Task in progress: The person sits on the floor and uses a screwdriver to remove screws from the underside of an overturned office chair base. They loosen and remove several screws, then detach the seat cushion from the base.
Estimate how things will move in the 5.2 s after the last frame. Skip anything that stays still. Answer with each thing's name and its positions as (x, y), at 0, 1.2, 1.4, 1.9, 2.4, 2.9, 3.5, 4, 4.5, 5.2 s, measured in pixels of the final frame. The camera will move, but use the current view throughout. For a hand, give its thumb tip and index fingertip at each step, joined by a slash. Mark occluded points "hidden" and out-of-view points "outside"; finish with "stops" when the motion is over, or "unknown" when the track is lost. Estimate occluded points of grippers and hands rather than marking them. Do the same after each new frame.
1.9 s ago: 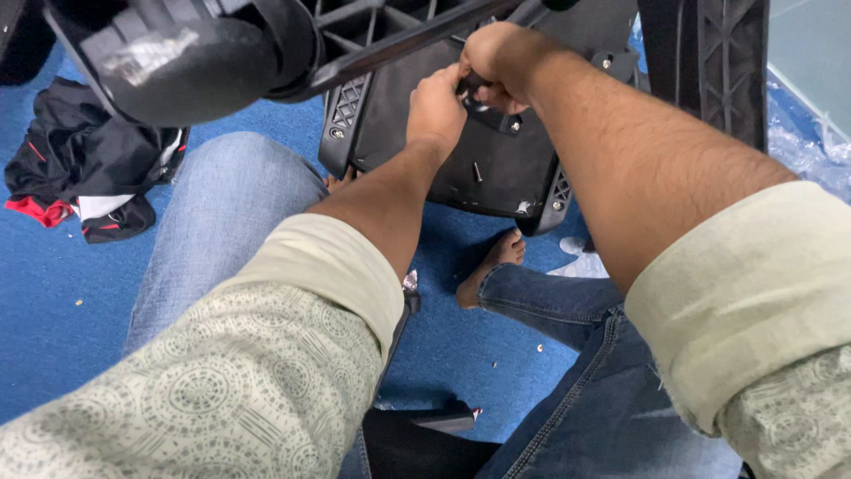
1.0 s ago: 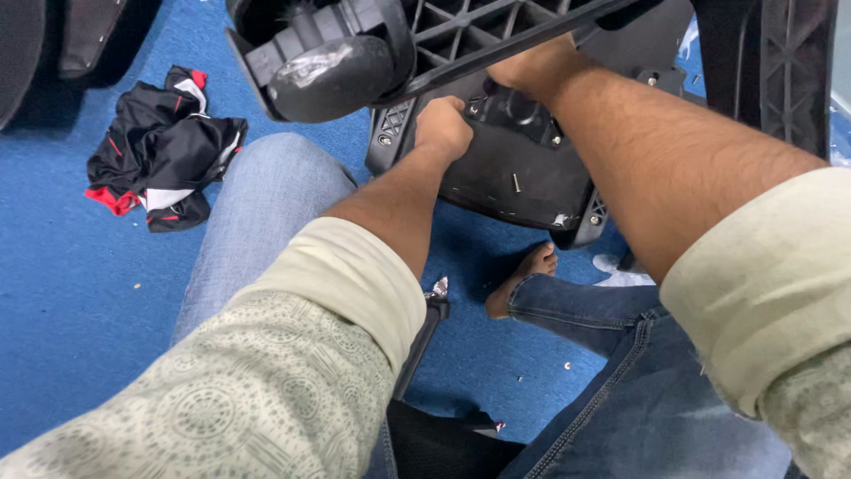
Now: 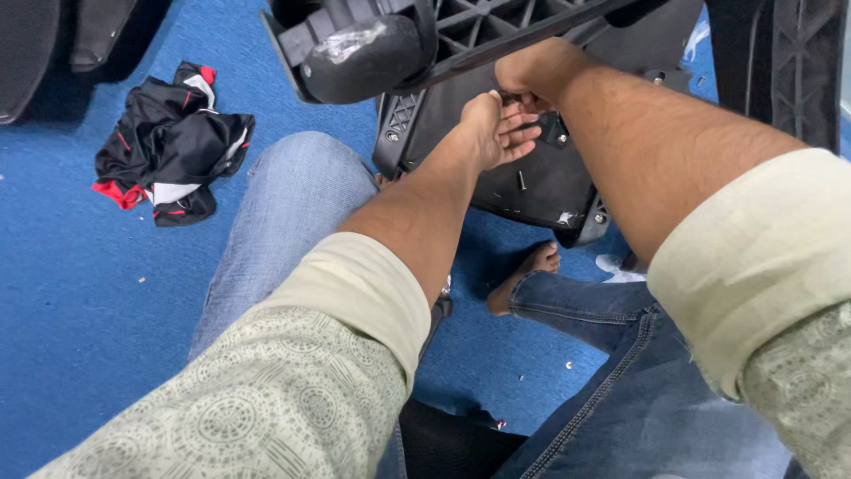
black-handled screwdriver: hidden (505, 73) (508, 77) (502, 77) (491, 71) (498, 79) (497, 90) (500, 81) hidden hidden
left hand: (499, 94)/(525, 113) (476, 147)/(473, 111) (471, 149)/(477, 112) (467, 133)/(472, 102) (466, 144)/(470, 92) (475, 145)/(480, 101) (478, 145)/(476, 104) (478, 157)/(473, 102) stops
right hand: (510, 84)/(517, 97) (505, 62)/(494, 55) (511, 63)/(516, 75) (515, 54)/(529, 77) (510, 54)/(526, 74) (500, 56)/(514, 72) (502, 77)/(514, 87) (514, 64)/(526, 70) (494, 52)/(496, 58) (507, 66)/(509, 67)

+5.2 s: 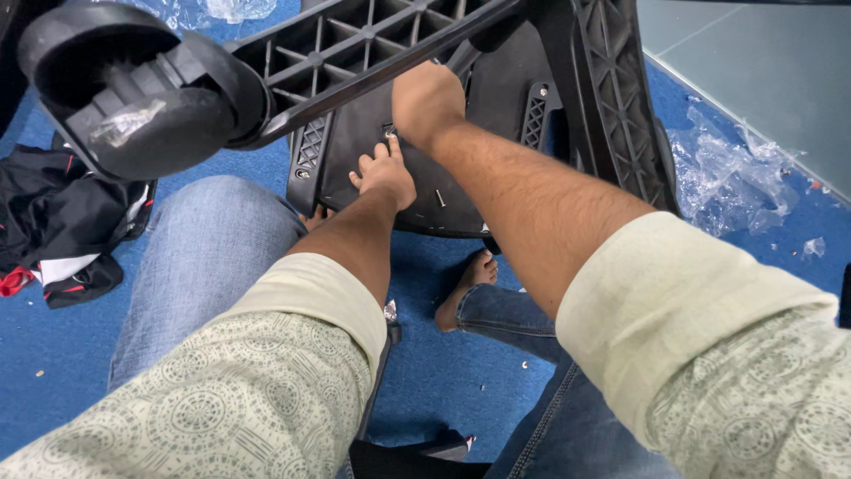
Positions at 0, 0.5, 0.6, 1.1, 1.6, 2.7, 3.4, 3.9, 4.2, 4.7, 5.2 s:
black-handled screwdriver: hidden (404, 117) (403, 119) (408, 114) hidden hidden (431, 138) (448, 167) (435, 143) (430, 126) (422, 118)
right hand: (411, 96)/(414, 96) (407, 104)/(414, 106) (409, 109)/(416, 109) (431, 112)/(433, 106) (407, 106)/(416, 114) (408, 94)/(411, 98) (429, 125)/(433, 139) (453, 173)/(459, 183) (453, 163)/(452, 141) (454, 130)/(434, 118) (445, 125)/(428, 117)

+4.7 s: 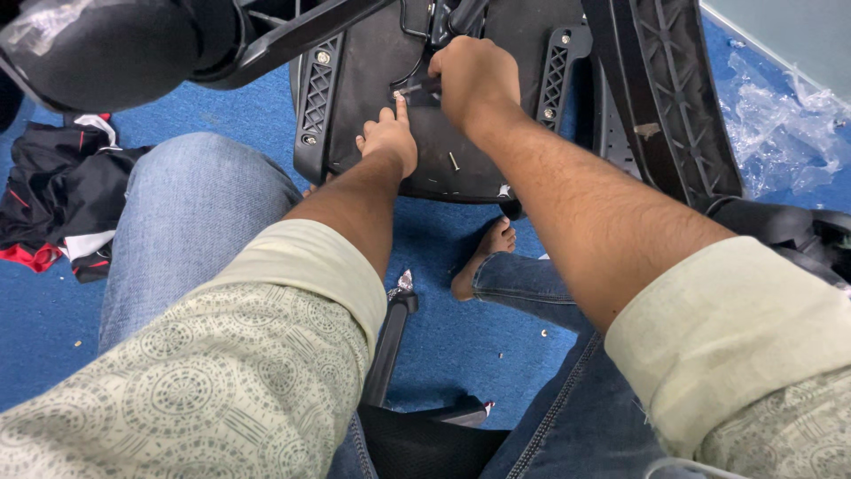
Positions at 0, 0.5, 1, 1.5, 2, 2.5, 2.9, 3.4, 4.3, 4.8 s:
black-handled screwdriver: (431, 84) (422, 75) (410, 64) (412, 67) (408, 78) hidden hidden hidden hidden hidden
right hand: (457, 87)/(435, 75) (447, 81)/(429, 74) (435, 60)/(427, 64) (437, 60)/(425, 62) (431, 67)/(434, 62) (395, 77)/(398, 74) (411, 84)/(411, 69) (421, 56)/(416, 57) (405, 62)/(411, 65) (401, 64)/(402, 80)

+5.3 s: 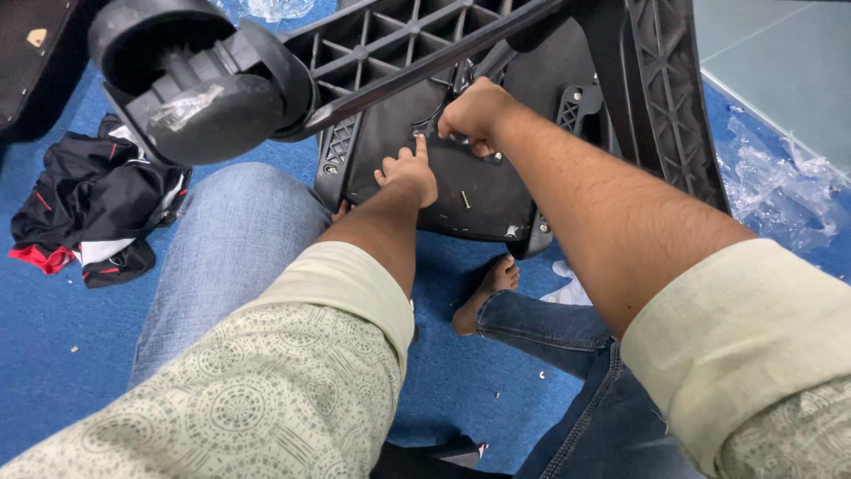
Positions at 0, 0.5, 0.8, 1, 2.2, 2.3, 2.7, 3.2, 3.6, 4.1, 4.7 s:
black-handled screwdriver: (449, 132) (442, 111) (443, 109) (441, 109) hidden hidden hidden hidden hidden (430, 128) (421, 157)
right hand: (441, 124)/(460, 119) (467, 105)/(451, 97) (463, 94)/(449, 88) (461, 91)/(447, 85) (443, 109)/(448, 96) (442, 113)/(450, 99) (437, 97)/(449, 99) (441, 94)/(446, 95) (439, 103)/(443, 108) (437, 130)/(440, 144) (416, 135)/(411, 162)

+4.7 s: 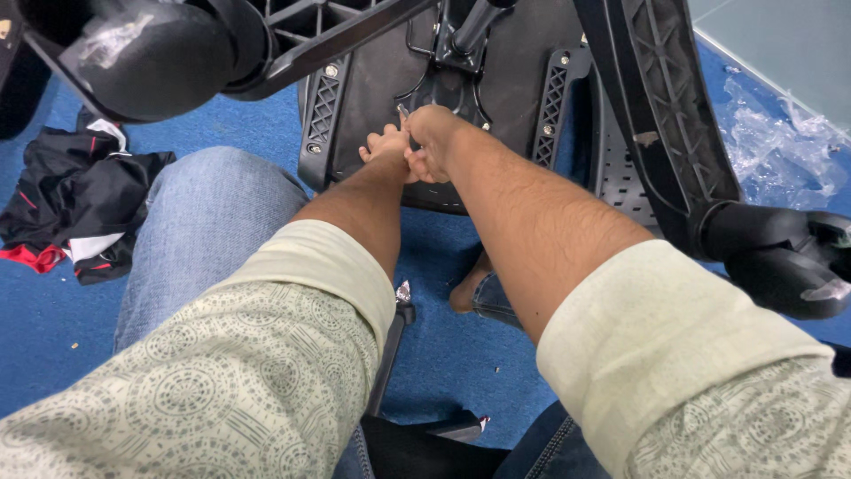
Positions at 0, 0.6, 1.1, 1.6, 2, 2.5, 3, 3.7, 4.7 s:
black-handled screwdriver: (412, 136) (417, 139) (461, 160) (507, 172) (510, 163) (530, 128) (544, 136) (529, 168) hidden
black wheeled office chair: (457, 56) (457, 56) (457, 56) (457, 56) (457, 56) (457, 56) (457, 56) (481, 81) (438, 52)
left hand: (417, 173)/(406, 119) (427, 168)/(402, 118) (413, 166)/(397, 107) (442, 182)/(438, 164) (463, 181)/(454, 159) (468, 126)/(467, 113) (451, 134)/(446, 137) (414, 166)/(366, 165) (363, 147)/(339, 140)
right hand: (406, 112)/(402, 141) (413, 123)/(413, 144) (457, 151)/(458, 171) (507, 180)/(517, 198) (509, 170)/(519, 194) (538, 151)/(553, 132) (547, 146)/(550, 170) (529, 177)/(524, 189) (450, 170)/(447, 179)

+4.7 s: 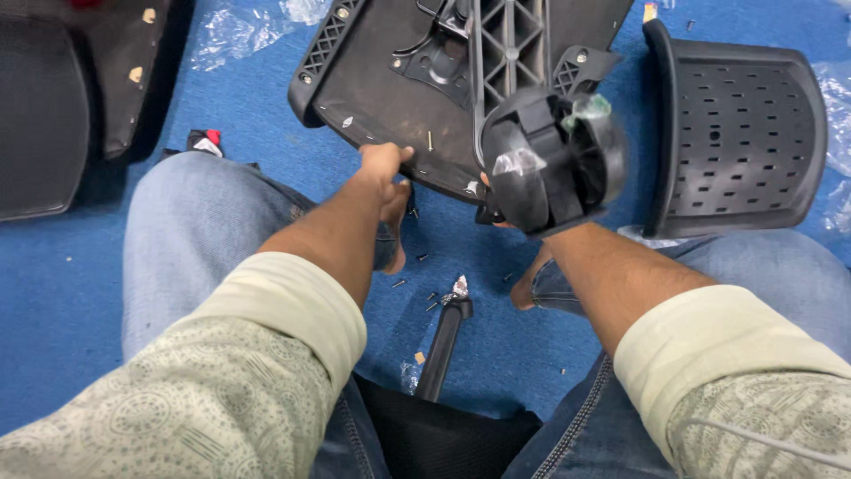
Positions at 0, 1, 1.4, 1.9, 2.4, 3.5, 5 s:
black-handled screwdriver: hidden (576, 89) (581, 92) (559, 113) (587, 108) (536, 62) (642, 76)
black wheeled office chair: (459, 47) (453, 78) (447, 78) (434, 78) (413, 51) (441, 16) (498, 22)
left hand: (408, 150)/(389, 147) (466, 174)/(451, 179) (472, 180)/(461, 184) (464, 181)/(449, 181) (419, 169)/(396, 165) (386, 184)/(393, 184) (424, 124)/(409, 128)
right hand: (493, 160)/(492, 169) (556, 85)/(552, 93) (571, 79)/(541, 85) (553, 98)/(529, 105) (561, 94)/(567, 99) (531, 93)/(552, 90) (622, 77)/(628, 71)

